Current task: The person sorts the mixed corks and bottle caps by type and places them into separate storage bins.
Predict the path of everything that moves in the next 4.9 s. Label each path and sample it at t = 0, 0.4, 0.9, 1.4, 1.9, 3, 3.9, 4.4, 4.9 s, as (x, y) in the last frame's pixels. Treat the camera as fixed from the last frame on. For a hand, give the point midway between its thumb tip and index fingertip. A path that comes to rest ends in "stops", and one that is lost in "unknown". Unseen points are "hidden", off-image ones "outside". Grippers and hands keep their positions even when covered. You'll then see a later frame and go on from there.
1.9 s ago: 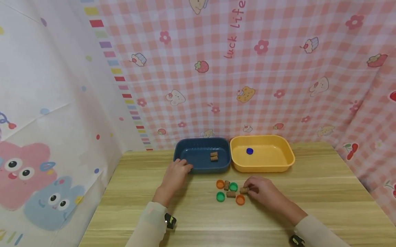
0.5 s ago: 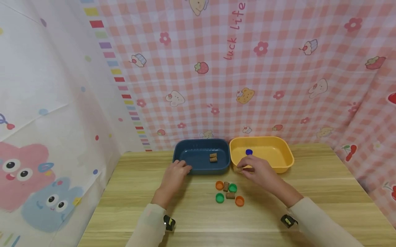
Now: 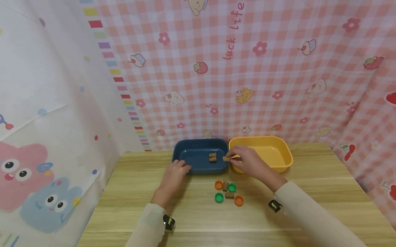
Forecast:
brown cork: (226, 158) (220, 154) (216, 153) (214, 153) stops
right hand: (226, 158) (220, 153) (216, 151) (214, 150) (211, 151) (211, 151) (216, 156) (226, 165) (234, 179)

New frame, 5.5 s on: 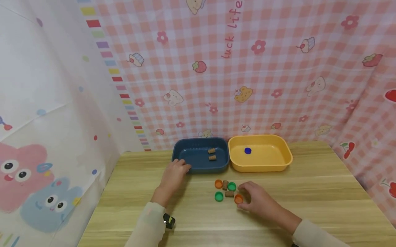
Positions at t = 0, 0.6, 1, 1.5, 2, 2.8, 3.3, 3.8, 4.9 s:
orange bottle cap: (239, 199) (239, 198) (242, 197) (246, 193) (250, 185) (259, 166) (260, 155) (257, 150) (259, 147)
right hand: (234, 194) (234, 196) (236, 195) (239, 189) (244, 182) (254, 165) (255, 155) (252, 149) (255, 147)

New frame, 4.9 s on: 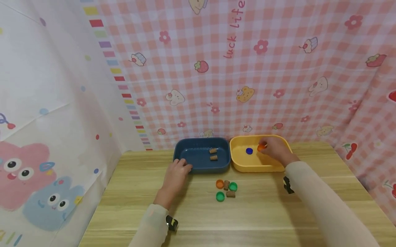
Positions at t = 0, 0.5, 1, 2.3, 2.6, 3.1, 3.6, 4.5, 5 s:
right hand: (256, 147) (256, 148) (255, 148) (252, 153) (249, 159) (244, 171) (235, 181) (229, 185) (231, 185)

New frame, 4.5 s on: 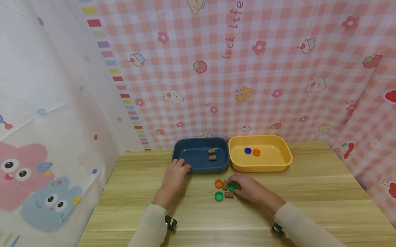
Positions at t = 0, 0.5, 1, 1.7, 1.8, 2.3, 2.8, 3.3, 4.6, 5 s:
green bottle cap: (232, 186) (235, 186) (237, 184) (239, 171) (241, 168) (247, 160) (250, 150) (250, 149) (245, 148) (244, 154)
right hand: (227, 185) (230, 185) (232, 182) (234, 171) (235, 169) (243, 160) (245, 151) (244, 148) (240, 149) (239, 150)

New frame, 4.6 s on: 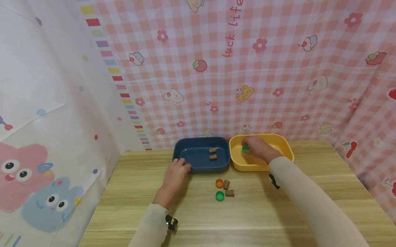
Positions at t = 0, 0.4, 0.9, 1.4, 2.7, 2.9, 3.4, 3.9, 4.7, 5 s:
right hand: (241, 148) (239, 149) (241, 149) (242, 151) (233, 180) (229, 186) (227, 190) (227, 192) (228, 190) (228, 185)

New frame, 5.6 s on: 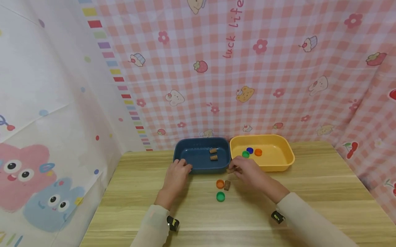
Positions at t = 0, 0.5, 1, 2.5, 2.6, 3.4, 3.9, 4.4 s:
brown cork: (231, 170) (224, 159) (221, 155) (216, 155) (216, 155) (216, 162) stops
right hand: (228, 169) (221, 158) (219, 154) (212, 154) (212, 154) (214, 154) (218, 156) (221, 166)

